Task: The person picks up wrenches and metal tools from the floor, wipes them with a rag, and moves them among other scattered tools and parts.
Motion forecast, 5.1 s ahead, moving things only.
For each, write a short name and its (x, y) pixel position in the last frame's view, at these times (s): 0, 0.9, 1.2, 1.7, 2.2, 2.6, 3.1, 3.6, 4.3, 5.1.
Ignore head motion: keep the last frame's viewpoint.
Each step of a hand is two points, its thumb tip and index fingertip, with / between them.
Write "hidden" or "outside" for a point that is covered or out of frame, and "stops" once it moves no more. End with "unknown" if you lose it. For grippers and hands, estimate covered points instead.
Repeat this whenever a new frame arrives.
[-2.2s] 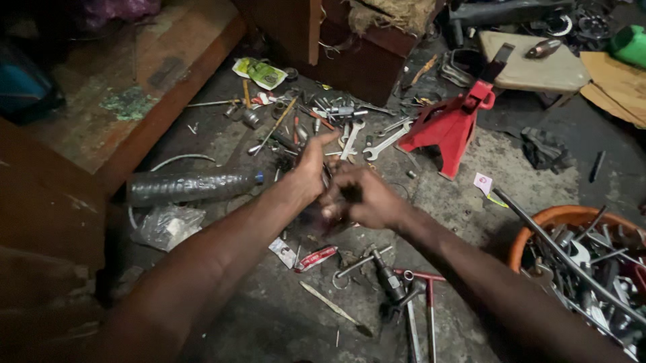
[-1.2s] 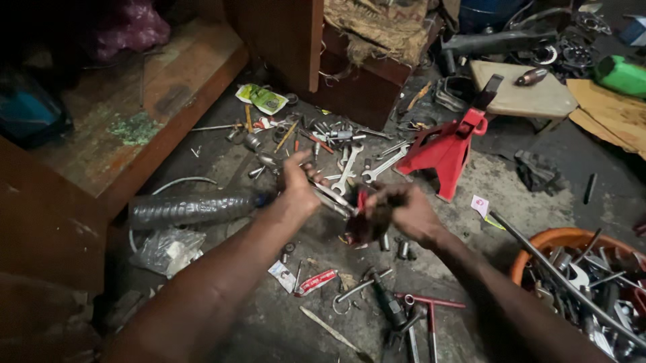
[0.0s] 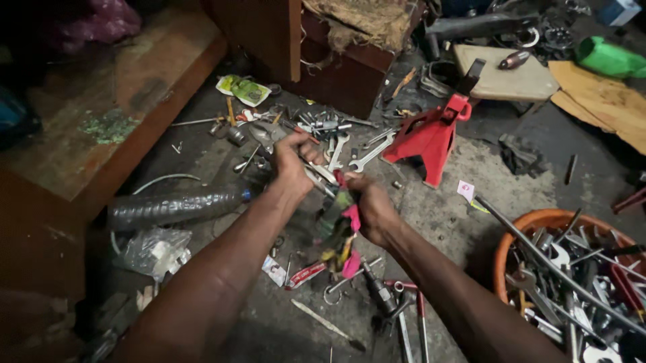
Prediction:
red and dark patterned rag: (341, 227) (376, 222) (332, 213) (339, 206) (365, 203) (343, 210) (370, 208) (341, 239) (327, 176) (320, 168)
silver locking pliers: (301, 157) (298, 148) (299, 154) (308, 163) (312, 173) (301, 176) (310, 185) (361, 214) (474, 256) (597, 302)
left hand: (305, 135)/(302, 142) (310, 130)/(307, 143) (307, 131)/(305, 146) (308, 132)/(305, 146) (299, 142)/(296, 153) (292, 151)/(290, 158) (302, 151)/(297, 162) (362, 169)/(356, 171) (313, 162)/(321, 167) (318, 156)/(323, 158)
right hand: (347, 182)/(341, 181) (379, 184)/(371, 198) (345, 182)/(343, 188) (355, 177)/(353, 183) (381, 187)/(371, 184) (338, 197)/(336, 186) (374, 189)/(362, 173) (343, 199)/(340, 205) (539, 194)/(516, 189) (421, 200)/(425, 194)

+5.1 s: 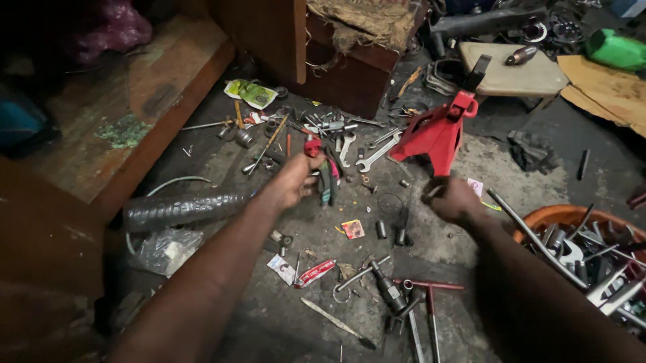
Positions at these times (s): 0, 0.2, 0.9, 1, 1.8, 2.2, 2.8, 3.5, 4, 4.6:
red and dark patterned rag: (323, 169) (320, 185) (338, 185) (332, 188) (311, 160) (321, 177) (336, 199) (351, 187) (340, 190) (337, 195)
medium silver open-end wrench: (385, 136) (385, 136) (385, 136) (385, 136) (390, 152) (396, 180) (387, 196) (350, 206) (340, 195) (338, 202)
large silver open-end wrench: (378, 153) (378, 153) (378, 153) (378, 153) (385, 159) (390, 169) stops
left hand: (321, 157)/(326, 159) (323, 162)/(326, 168) (319, 163)/(330, 163) (321, 177)/(328, 178) (295, 150)/(305, 146) (302, 163)/(309, 169) (344, 193)/(355, 184) (347, 154)/(355, 171) (325, 153)/(334, 152) (328, 159)/(335, 158)
right hand: (425, 198)/(429, 192) (402, 209)/(403, 201) (381, 172)/(375, 149) (382, 161)/(374, 141) (383, 162)/(380, 157) (390, 205)/(380, 202) (406, 165)/(399, 172) (349, 203)/(349, 200) (355, 203)/(361, 198) (339, 223)/(346, 209)

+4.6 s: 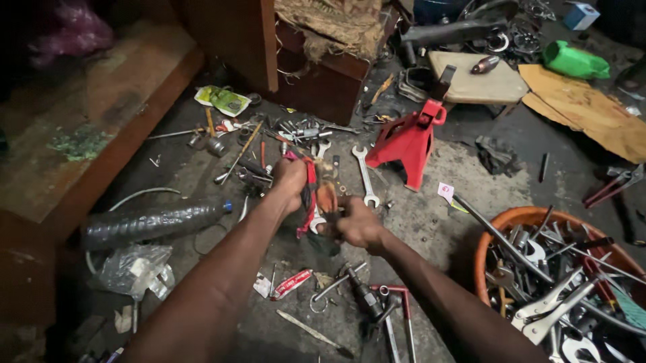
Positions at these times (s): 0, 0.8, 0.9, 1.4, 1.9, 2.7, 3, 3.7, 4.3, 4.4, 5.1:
red and dark patterned rag: (315, 200) (315, 199) (312, 198) (315, 189) (330, 203) (338, 213) (338, 209) (332, 203) (307, 188) (305, 187) (314, 178)
medium silver open-end wrench: (315, 207) (315, 206) (311, 208) (316, 204) (328, 172) (344, 198) (356, 172) (362, 172) (337, 183) (333, 183) (336, 196)
left hand: (305, 163)/(312, 163) (298, 173)/(303, 174) (299, 176)/(304, 173) (310, 162)/(318, 171) (339, 192)/(337, 195) (346, 192)/(347, 205) (346, 189)/(352, 195) (332, 188)/(336, 188) (313, 182)/(312, 181) (307, 172)/(315, 178) (318, 182)/(314, 174)
right hand: (317, 228)/(323, 214) (319, 225)/(325, 215) (316, 225)/(320, 214) (324, 220)/(327, 217) (332, 212)/(336, 206) (357, 163)/(351, 174) (368, 147)/(360, 156) (388, 153)/(379, 160) (357, 179)/(357, 185) (355, 181)/(356, 189) (346, 206)/(349, 219)

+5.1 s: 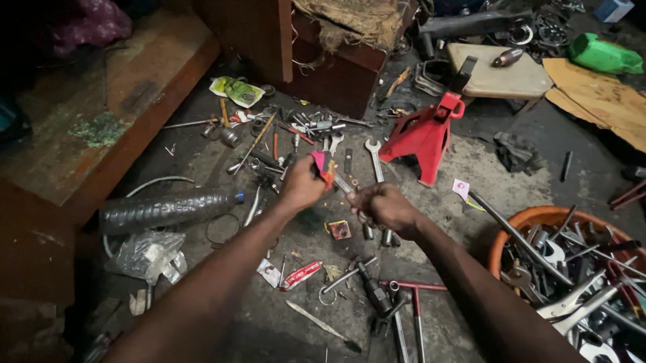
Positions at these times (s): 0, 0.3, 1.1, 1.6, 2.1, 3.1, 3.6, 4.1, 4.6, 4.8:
red and dark patterned rag: (322, 169) (318, 187) (317, 171) (317, 185) (292, 178) (249, 183) (237, 189) (247, 176) (273, 194) (281, 194)
medium silver open-end wrench: (344, 187) (348, 189) (341, 184) (354, 174) (469, 196) hidden hidden hidden hidden hidden
long silver open-end wrench: (333, 147) (333, 147) (333, 147) (333, 147) (333, 147) (333, 147) (310, 138) (319, 128) (329, 167) (329, 171)
left hand: (326, 173)/(323, 165) (318, 196)/(322, 193) (329, 178)/(316, 172) (312, 171)/(324, 159) (285, 152)/(311, 157) (224, 150)/(248, 155) (216, 159)/(232, 161) (204, 165)/(232, 152) (260, 159)/(278, 164) (282, 169)/(293, 179)
right hand: (354, 197)/(357, 211) (365, 195)/(369, 204) (371, 197)/(359, 189) (377, 191)/(375, 184) (476, 182)/(465, 184) (341, 201)/(338, 197) (323, 187)/(316, 175) (316, 181)/(324, 177) (345, 212)/(346, 210) (350, 193)/(345, 196)

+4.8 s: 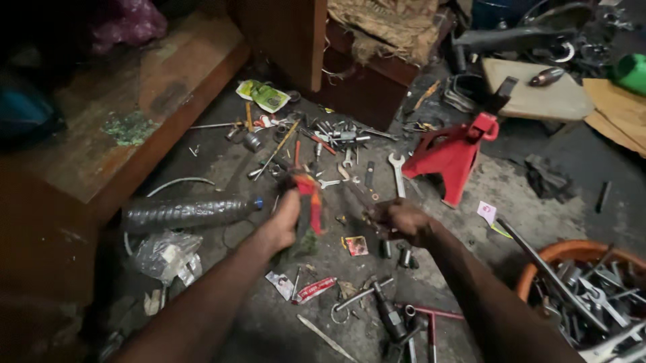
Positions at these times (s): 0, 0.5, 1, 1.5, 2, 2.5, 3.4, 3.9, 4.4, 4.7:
red and dark patterned rag: (306, 210) (354, 222) (355, 226) (346, 207) (349, 213) (356, 215) (348, 221) (365, 214) (363, 207) (374, 227)
long silver open-end wrench: (360, 200) (336, 181) (353, 187) (340, 192) (372, 190) (364, 178) (362, 191) (379, 173) (361, 170) (399, 172)
left hand: (309, 185)/(319, 195) (351, 195)/(359, 194) (350, 199)/(361, 198) (348, 193)/(356, 192) (354, 202)/(352, 206) (353, 213)/(360, 201) (350, 183)/(363, 197) (350, 197)/(360, 191) (358, 206)/(370, 192) (332, 188)/(338, 189)
right hand: (375, 213)/(370, 215) (362, 221)/(367, 200) (386, 213)/(370, 218) (360, 207)/(362, 215) (367, 214)/(364, 197) (378, 194)/(372, 198) (365, 196)/(367, 193) (384, 184)/(386, 182) (376, 203)/(380, 198) (394, 196)/(399, 195)

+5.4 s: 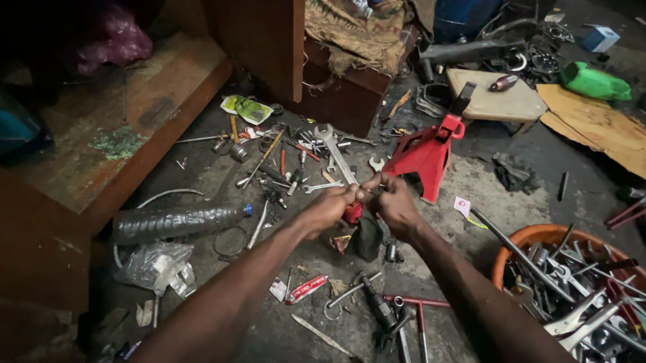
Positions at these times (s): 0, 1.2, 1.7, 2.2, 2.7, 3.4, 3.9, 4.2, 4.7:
red and dark patterned rag: (361, 224) (358, 222) (361, 208) (374, 220) (354, 196) (372, 188) (385, 194) (367, 200) (363, 200)
long silver open-end wrench: (338, 158) (337, 168) (323, 162) (313, 160) (348, 170) (373, 205) (377, 222) (361, 241) hidden
left hand: (356, 188)/(365, 205) (353, 192)/(355, 201) (348, 182)/(351, 192) (336, 176)/(344, 179) (342, 207)/(351, 206) (361, 222)/(359, 230) (364, 235)/(363, 237) (357, 235)/(362, 234) (361, 224)/(355, 222)
right hand: (360, 193)/(365, 189) (360, 191)/(365, 189) (361, 195)/(359, 181) (371, 196)/(381, 173) (367, 189)/(356, 188) (387, 170)/(394, 178) (392, 184)/(397, 190) (376, 190)/(378, 198) (373, 196)/(380, 195)

